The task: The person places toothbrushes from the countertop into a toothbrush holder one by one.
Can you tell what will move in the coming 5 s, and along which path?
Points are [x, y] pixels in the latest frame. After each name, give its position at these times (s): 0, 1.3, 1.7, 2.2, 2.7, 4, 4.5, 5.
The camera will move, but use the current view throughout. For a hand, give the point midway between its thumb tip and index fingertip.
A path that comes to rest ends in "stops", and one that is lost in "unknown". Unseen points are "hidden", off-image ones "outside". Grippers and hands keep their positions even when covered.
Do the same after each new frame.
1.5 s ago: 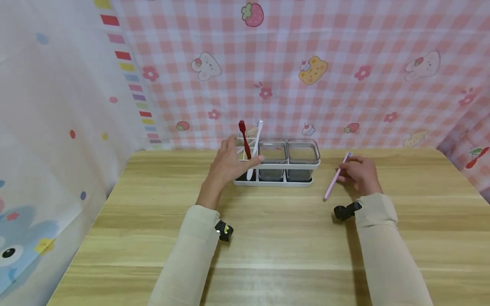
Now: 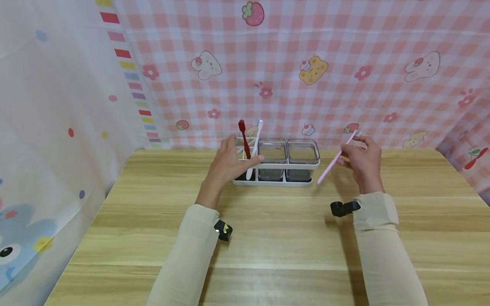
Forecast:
pink toothbrush: [338, 156] [330, 132] [325, 122] [314, 118] [301, 119] [276, 128] [272, 130] [267, 133]
right hand: [340, 142] [340, 118] [336, 110] [326, 106] [313, 106] [285, 115] [280, 116] [273, 120]

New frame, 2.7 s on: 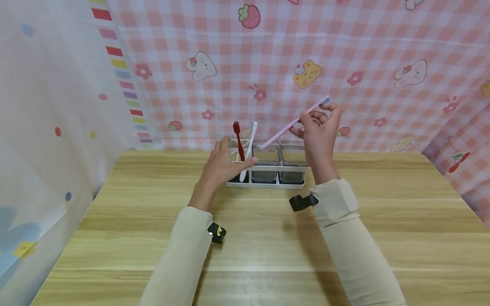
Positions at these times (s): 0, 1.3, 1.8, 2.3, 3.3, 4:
pink toothbrush: [296, 122] [272, 130] [268, 132] [262, 135] [254, 144] [252, 151]
right hand: [307, 109] [280, 117] [275, 118] [267, 122] [256, 129] [252, 136]

